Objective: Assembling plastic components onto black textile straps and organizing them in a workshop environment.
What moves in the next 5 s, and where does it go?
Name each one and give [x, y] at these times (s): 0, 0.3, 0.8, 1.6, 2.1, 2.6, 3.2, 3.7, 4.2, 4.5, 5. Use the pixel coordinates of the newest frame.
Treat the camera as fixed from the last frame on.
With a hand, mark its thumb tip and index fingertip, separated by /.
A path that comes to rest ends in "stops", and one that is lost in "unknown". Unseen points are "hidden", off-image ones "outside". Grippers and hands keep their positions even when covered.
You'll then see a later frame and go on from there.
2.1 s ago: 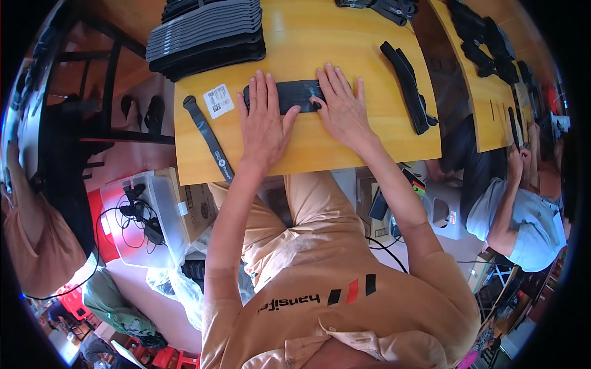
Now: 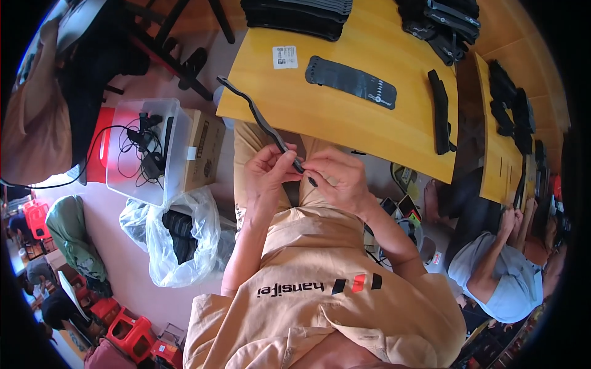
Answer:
black textile strap with logo: [261, 121] [264, 120] [268, 124] [267, 120] [283, 123] [283, 111] [298, 103] [274, 118] [280, 116] [278, 119] [303, 106]
left hand: [288, 151]/[292, 146] [297, 155]/[295, 148] [297, 156]/[295, 151] [301, 152]/[298, 150] [308, 160]/[300, 161] [303, 159]/[304, 158] [297, 160]/[301, 161] [300, 158]/[296, 166] [297, 160]/[291, 169] [297, 160]/[295, 167] [296, 137]/[295, 154]
right hand: [310, 170]/[309, 164] [313, 171]/[311, 166] [315, 173]/[310, 168] [314, 175]/[313, 170] [319, 160]/[320, 155] [315, 161]/[315, 156] [306, 166]/[311, 164] [307, 160]/[310, 156] [306, 161]/[308, 158] [308, 157]/[307, 155] [312, 154]/[304, 147]

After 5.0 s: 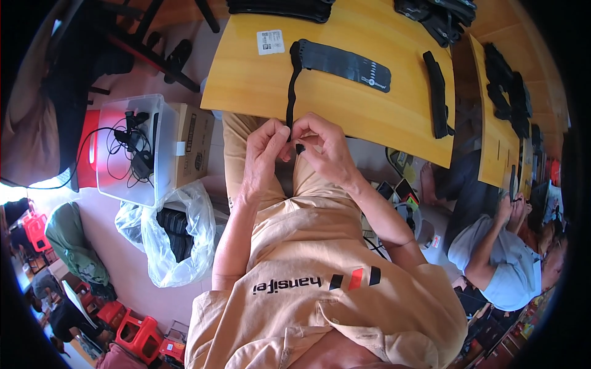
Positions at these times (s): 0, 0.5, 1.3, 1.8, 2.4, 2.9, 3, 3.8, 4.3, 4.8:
black textile strap with logo: [292, 92] [270, 95] [258, 102] [264, 99] [263, 101] [258, 102] [256, 103] [244, 101] stops
left hand: [285, 126]/[285, 144] [270, 132]/[273, 146] [276, 143]/[276, 137] [276, 143]/[278, 136] [273, 144]/[277, 143] [274, 142]/[279, 144] [274, 141]/[279, 143] [281, 140]/[281, 146] [282, 137]/[282, 143] [283, 137]/[284, 142]
right hand: [304, 142]/[295, 136] [292, 147]/[289, 136] [293, 142]/[287, 132] [294, 143]/[289, 132] [291, 146]/[285, 136] [290, 145]/[285, 137] [290, 145]/[284, 137] [295, 147]/[288, 134] [296, 143]/[290, 130] [299, 139]/[292, 132]

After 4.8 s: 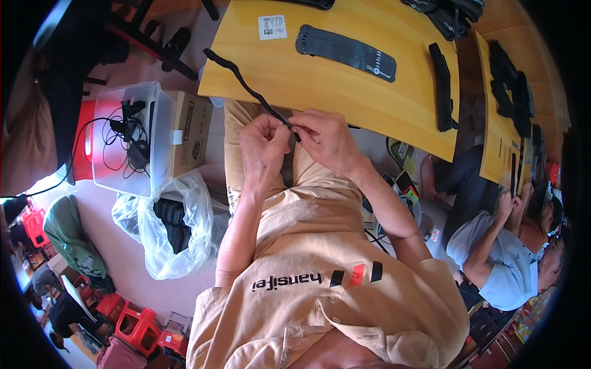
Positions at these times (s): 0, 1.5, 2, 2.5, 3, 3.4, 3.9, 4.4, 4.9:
black textile strap with logo: [248, 89] [252, 80] [254, 83] [261, 79] [270, 80] [280, 81] [287, 85] [265, 93] [276, 99]
left hand: [284, 125]/[285, 131] [287, 130]/[283, 134] [288, 125]/[284, 133] [290, 121]/[284, 133] [288, 123]/[289, 142] [289, 129]/[290, 144] [282, 142]/[284, 149] [273, 143]/[273, 161] [268, 149]/[268, 168]
right hand: [300, 128]/[294, 120] [297, 135]/[294, 125] [293, 136]/[300, 133] [301, 126]/[302, 124] [297, 135]/[303, 136] [303, 133]/[307, 133] [292, 146]/[300, 144] [286, 146]/[287, 147] [282, 153]/[293, 156]

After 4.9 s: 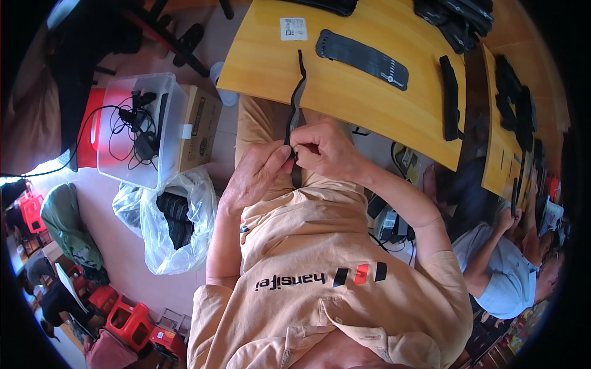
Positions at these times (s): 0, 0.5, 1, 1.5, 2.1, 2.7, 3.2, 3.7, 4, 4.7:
black textile strap with logo: [296, 98] [284, 108] [289, 196] [307, 227] [285, 233] [267, 238] [122, 136] [252, 58] [254, 68] [257, 63]
black textile strap with logo: hidden hidden hidden hidden hidden [315, 221] [407, 191] [366, 146] [372, 155] [369, 134]
left hand: [286, 146]/[283, 165] [283, 152]/[277, 178] [307, 266]/[278, 266] [317, 247]/[292, 245] [282, 230]/[294, 237] [231, 249]/[224, 268] [99, 209]/[112, 220] [260, 84]/[276, 93] [274, 92]/[289, 108] [360, 149]/[357, 134]
right hand: [299, 150]/[309, 154] [293, 168]/[304, 159] [321, 262]/[343, 252] [333, 249]/[344, 251] [287, 239]/[293, 228] [338, 209]/[329, 211] [427, 176]/[418, 182] [407, 163]/[399, 157] [409, 154]/[402, 147] [395, 139]/[391, 114]

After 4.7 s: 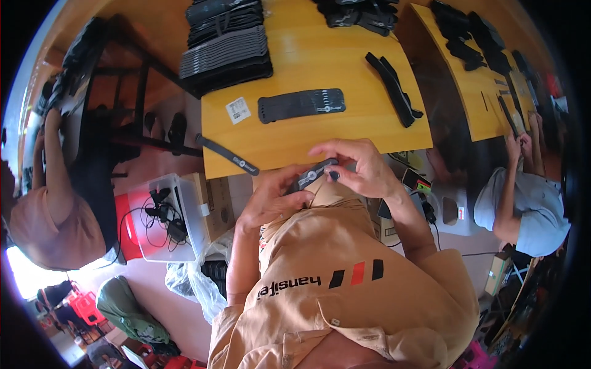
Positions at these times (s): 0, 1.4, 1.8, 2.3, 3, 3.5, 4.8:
black textile strap with logo: [311, 175] [303, 116] stops
left hand: [309, 190]/[307, 177] [263, 125]/[263, 124] [265, 123]/[263, 122] [263, 123]/[260, 123] [262, 122]/[259, 123] [262, 122]/[260, 123] [260, 120]/[252, 115]
right hand: [334, 168]/[317, 154] [349, 121]/[348, 111] [349, 118]/[349, 110] [347, 118]/[349, 111] [346, 116]/[348, 111] [345, 114]/[348, 111] [351, 111]/[352, 109]

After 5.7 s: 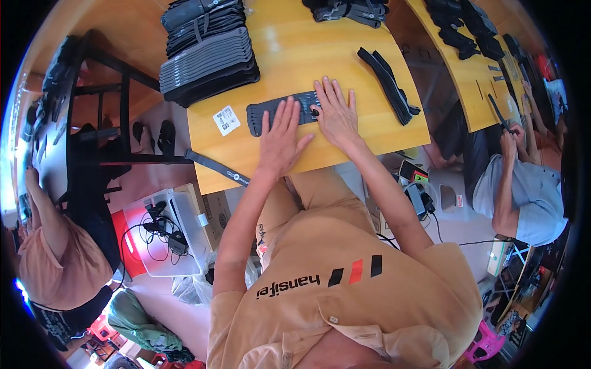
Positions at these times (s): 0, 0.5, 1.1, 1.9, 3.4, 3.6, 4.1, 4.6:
black textile strap with logo: [219, 168] [219, 168] [215, 166] [239, 171] [232, 182] [229, 180] [217, 185] [217, 183]
left hand: [311, 136]/[296, 103] [284, 112]/[266, 89] [208, 200]/[214, 193] [253, 173]/[265, 167] [243, 182]/[257, 178] [250, 182]/[260, 187] [252, 193]/[258, 194] [252, 196]/[257, 194]
right hand: [315, 107]/[319, 82] [295, 104]/[300, 79] [257, 184]/[239, 177] [294, 185]/[282, 178] [278, 192]/[270, 190] [271, 190]/[265, 188] [260, 191]/[256, 189] [260, 195]/[259, 194]

